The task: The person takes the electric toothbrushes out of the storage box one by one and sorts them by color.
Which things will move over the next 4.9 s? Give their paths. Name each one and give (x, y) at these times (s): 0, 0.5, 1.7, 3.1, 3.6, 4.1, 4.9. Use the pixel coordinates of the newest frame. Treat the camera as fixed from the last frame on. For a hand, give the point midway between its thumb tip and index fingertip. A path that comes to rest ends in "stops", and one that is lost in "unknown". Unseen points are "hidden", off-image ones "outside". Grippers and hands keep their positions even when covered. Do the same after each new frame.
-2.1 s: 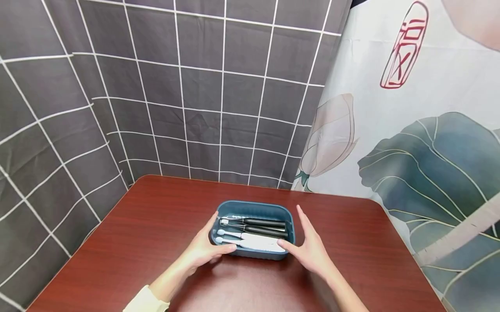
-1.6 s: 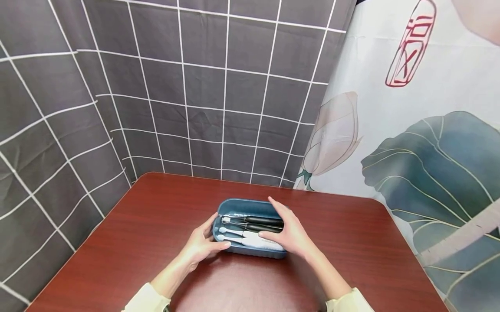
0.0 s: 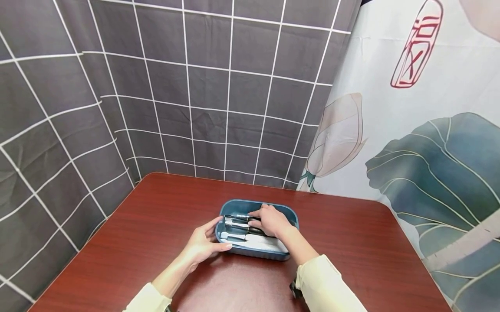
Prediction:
black electric toothbrush with white bristles: (254, 218) (254, 217) (298, 189) (326, 190) stops
right hand: (251, 222) (251, 222) (301, 183) (330, 187) (329, 190) (327, 190) (334, 191)

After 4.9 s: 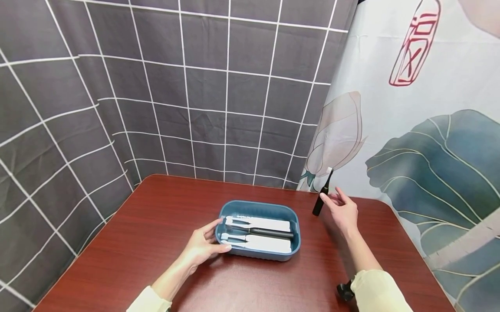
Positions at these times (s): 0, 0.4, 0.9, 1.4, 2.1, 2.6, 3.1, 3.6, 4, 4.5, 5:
all-black electric toothbrush: (260, 232) (260, 232) (260, 232) (260, 232) (260, 232) (260, 232) (258, 232) (259, 231) (258, 229) (257, 225) (275, 218)
right hand: (334, 191) (335, 195) (294, 201) (268, 214) (257, 227) (254, 233) (254, 234) (253, 235) (253, 234) (257, 227) (271, 210)

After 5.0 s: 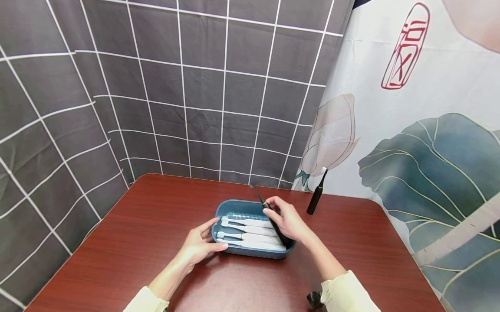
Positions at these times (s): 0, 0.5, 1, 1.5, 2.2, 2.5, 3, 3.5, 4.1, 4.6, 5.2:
all-black electric toothbrush: (271, 217) (299, 198) (311, 198) (322, 200) (324, 203) (323, 204) (322, 205) stops
right hand: (267, 209) (301, 192) (314, 192) (326, 196) (328, 199) (327, 200) (327, 201) stops

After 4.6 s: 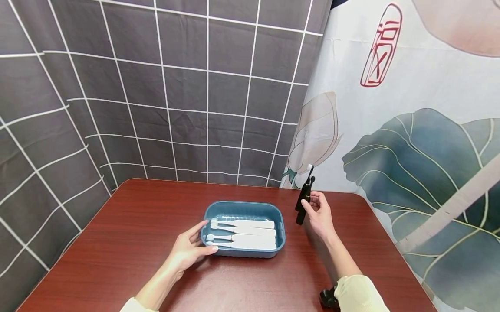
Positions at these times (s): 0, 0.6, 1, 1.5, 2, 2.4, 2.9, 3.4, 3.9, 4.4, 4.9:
right hand: (310, 199) (310, 198) (318, 198) (285, 203) (257, 217) (248, 220) (243, 222) (239, 220) (237, 222) stops

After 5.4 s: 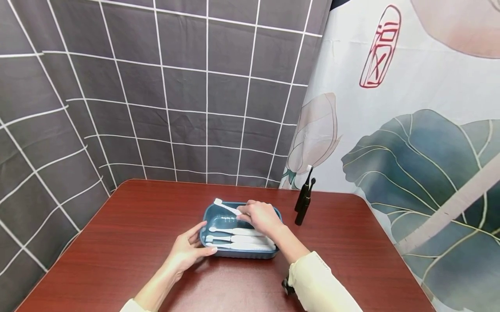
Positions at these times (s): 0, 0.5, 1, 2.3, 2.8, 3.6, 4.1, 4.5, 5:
white electric toothbrush: (241, 214) (249, 205) (258, 202) (336, 191) stops
right hand: (240, 218) (245, 205) (256, 202) (342, 185) (343, 185) (338, 185) (340, 188) (341, 188) (348, 189)

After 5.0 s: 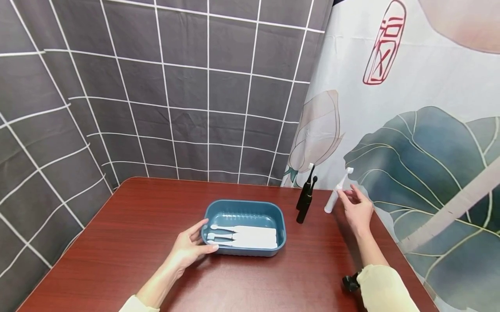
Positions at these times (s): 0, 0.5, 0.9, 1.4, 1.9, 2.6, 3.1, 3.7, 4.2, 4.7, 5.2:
white electric toothbrush: (245, 230) (245, 230) (245, 230) (245, 230) (244, 230) (244, 228) (244, 226) (245, 216) (257, 206) (287, 196) (319, 197)
right hand: (351, 188) (327, 198) (272, 208) (250, 216) (241, 225) (240, 229) (240, 227) (243, 218) (254, 207) (286, 197) (319, 196)

